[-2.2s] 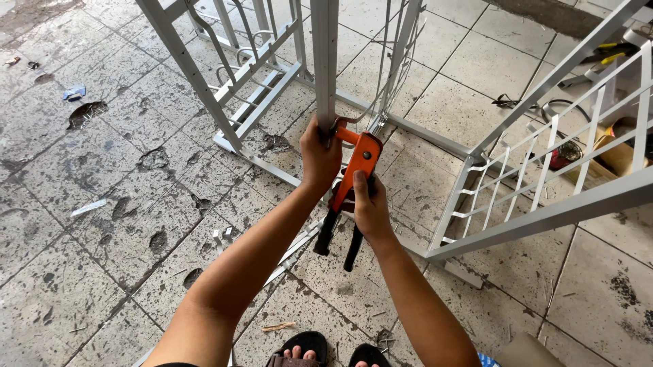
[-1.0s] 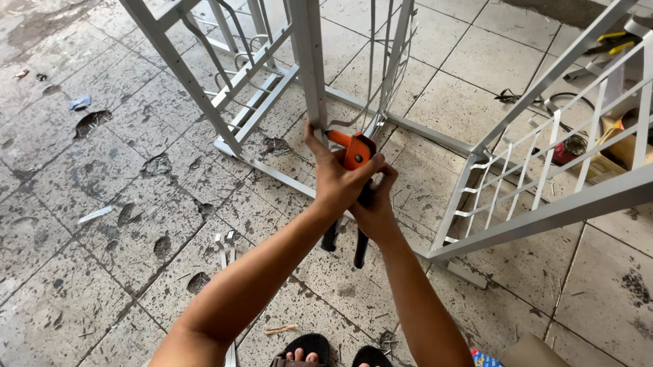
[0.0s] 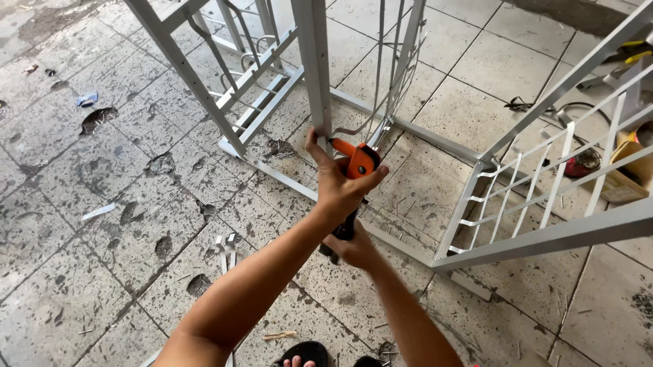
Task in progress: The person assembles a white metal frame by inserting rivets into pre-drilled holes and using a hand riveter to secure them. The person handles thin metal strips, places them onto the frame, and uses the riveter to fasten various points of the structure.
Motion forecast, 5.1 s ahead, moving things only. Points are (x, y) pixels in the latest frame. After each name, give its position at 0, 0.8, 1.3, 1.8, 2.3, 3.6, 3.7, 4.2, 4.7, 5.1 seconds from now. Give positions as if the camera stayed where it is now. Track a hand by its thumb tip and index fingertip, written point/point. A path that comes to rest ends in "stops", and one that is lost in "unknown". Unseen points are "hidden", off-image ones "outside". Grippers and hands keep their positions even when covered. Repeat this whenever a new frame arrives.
orange hand riveter: (354, 186) (357, 184) (353, 189) (355, 188) (354, 187) (356, 265) (360, 281) (353, 309) (368, 288) (388, 313)
left hand: (385, 169)/(316, 125) (388, 166)/(318, 124) (306, 97)/(350, 120) (302, 103)/(339, 137) (303, 104)/(340, 138) (367, 304)/(352, 272) (355, 302)/(357, 278) (337, 325)/(360, 298) (357, 300)/(355, 285) (371, 315)/(369, 310)
right hand: (320, 237)/(318, 226) (333, 249)/(333, 214) (322, 237)/(328, 213) (323, 237)/(323, 221) (322, 235)/(320, 222) (322, 312)/(326, 292) (358, 335)/(353, 336) outside outside outside/(467, 356)

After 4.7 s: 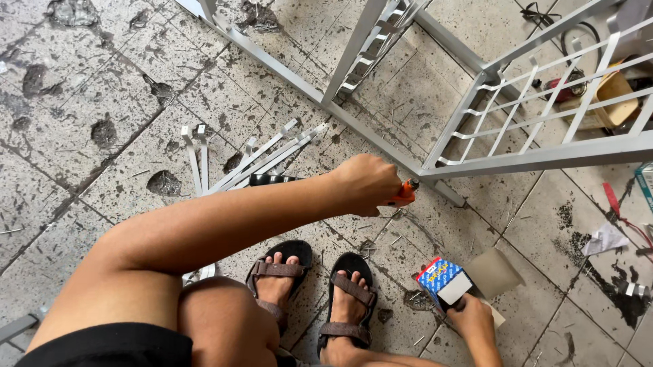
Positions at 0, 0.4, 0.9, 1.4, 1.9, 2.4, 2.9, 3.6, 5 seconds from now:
orange hand riveter: (393, 196) (416, 221) (415, 232) (422, 186) (422, 162) (421, 175) (378, 179) (376, 230) (370, 237)
small silver rivet: hidden (490, 260) (449, 214) (435, 152) (433, 140) (435, 134) (370, 149) hidden hidden
left hand: (379, 207)/(377, 191) (397, 222)/(394, 217) (387, 236)/(392, 229) (428, 212)/(424, 185) (420, 186)/(415, 160) (436, 217)/(412, 179) (386, 203)/(378, 177) (192, 216)/(173, 203) (280, 223)/(275, 223)
right hand: (452, 312)/(458, 312) (478, 274)/(486, 259) (446, 219)/(450, 197) (375, 255)/(390, 212) (359, 184)/(366, 160) (331, 202)/(327, 182) (353, 196)/(345, 183) (386, 261)/(391, 227) (485, 156)/(467, 155)

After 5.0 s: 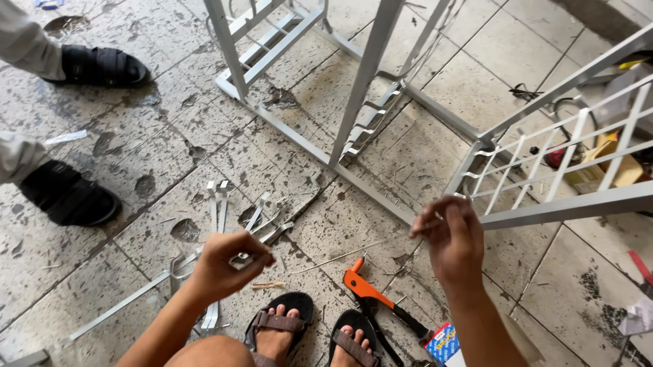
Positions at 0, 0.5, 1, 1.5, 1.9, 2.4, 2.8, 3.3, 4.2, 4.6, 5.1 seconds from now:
thin metal strip with bent ends: (332, 260) (406, 113) (402, 136) (405, 94) (410, 82) (425, 62) (453, 10) outside outside outside outside
left hand: (272, 261)/(268, 260) (304, 209)/(293, 226) (309, 231)/(300, 248) (337, 161)/(325, 182) (332, 147)/(317, 169) (346, 134)/(330, 152) (393, 111)/(381, 136) (414, 68)/(398, 90) (401, 18)/outside (402, 12)/outside (404, 13)/outside
right hand: (450, 209)/(434, 208) (508, 10)/(494, 19) (510, 20)/(495, 29) outside outside outside outside outside outside outside outside

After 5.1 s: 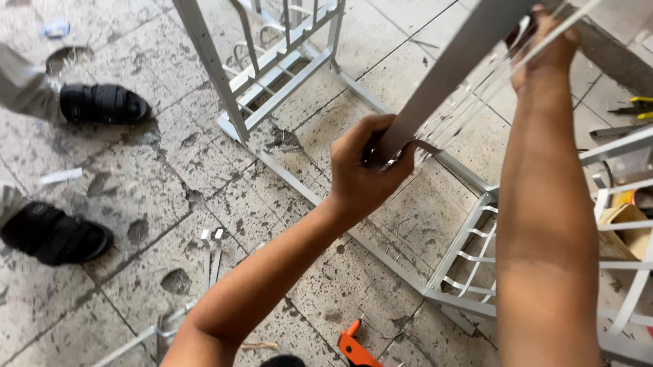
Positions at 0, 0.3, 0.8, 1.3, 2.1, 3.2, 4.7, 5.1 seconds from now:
thin metal strip with bent ends: (510, 71) (542, 56) (535, 62) (538, 65) (481, 84) stops
thin metal strip with bent ends: hidden hidden hidden hidden (221, 308) outside (437, 193) (489, 119)
left hand: (415, 146)/(400, 131) (414, 150)/(400, 133) (410, 148)/(401, 134) (409, 146)/(398, 132) (229, 348)/(231, 334) outside (208, 288)/(215, 293) (289, 255)/(299, 254)
right hand: (538, 10)/(540, 16) outside outside (581, 2)/(556, 9) (345, 361)/(357, 359) outside/(317, 344) (544, 35)/(533, 38) (594, 16)/(588, 7)

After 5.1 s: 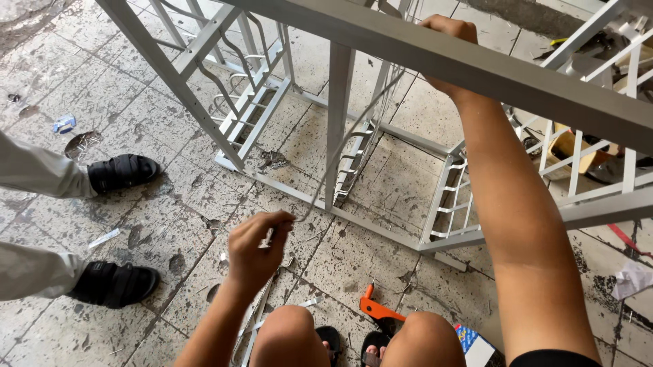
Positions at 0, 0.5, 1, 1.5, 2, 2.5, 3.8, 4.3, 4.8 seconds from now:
thin metal strip with bent ends: (352, 131) (381, 97) (383, 91) (383, 94) (421, 15) (389, 71) (389, 71) (389, 71) hidden
thin metal strip with bent ends: hidden hidden hidden hidden hidden hidden (318, 326) (386, 148) (385, 85)
left hand: (288, 225)/(293, 222) (337, 181)/(338, 180) (331, 159)/(334, 157) (345, 115)/(332, 117) (344, 99)/(330, 88) (336, 165)/(302, 131) (251, 364)/(245, 357) (332, 250)/(332, 235) (350, 175)/(351, 164)
right hand: (419, 47)/(414, 43) (432, 5)/outside outside outside outside (438, 249)/(430, 249) (385, 272)/(373, 265) (460, 62)/(446, 61) outside/(413, 2)

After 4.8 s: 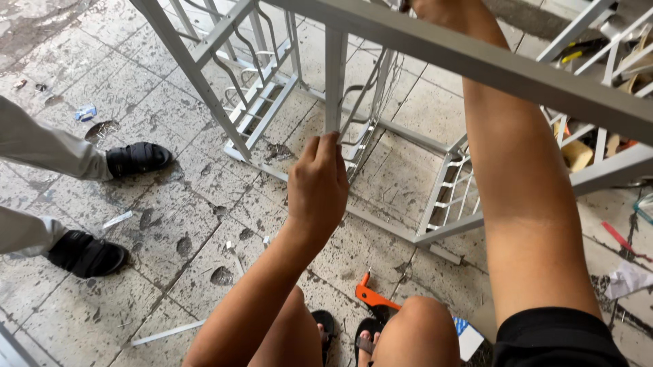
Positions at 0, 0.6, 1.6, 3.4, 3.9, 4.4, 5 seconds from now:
orange hand riveter: (379, 301) (379, 301) (379, 301) (379, 301) (381, 295) (394, 265) (372, 179)
thin metal strip with bent ends: (372, 76) (394, 36) (392, 9) hidden hidden (383, 40) (383, 40)
left hand: (337, 148)/(339, 140) (352, 136)/(358, 120) (383, 98)/(385, 90) unknown
right hand: outside/(401, 7) outside outside (388, 300)/(397, 266) (398, 332)/(396, 292) (415, 293)/(400, 287) (385, 193)/(357, 184)

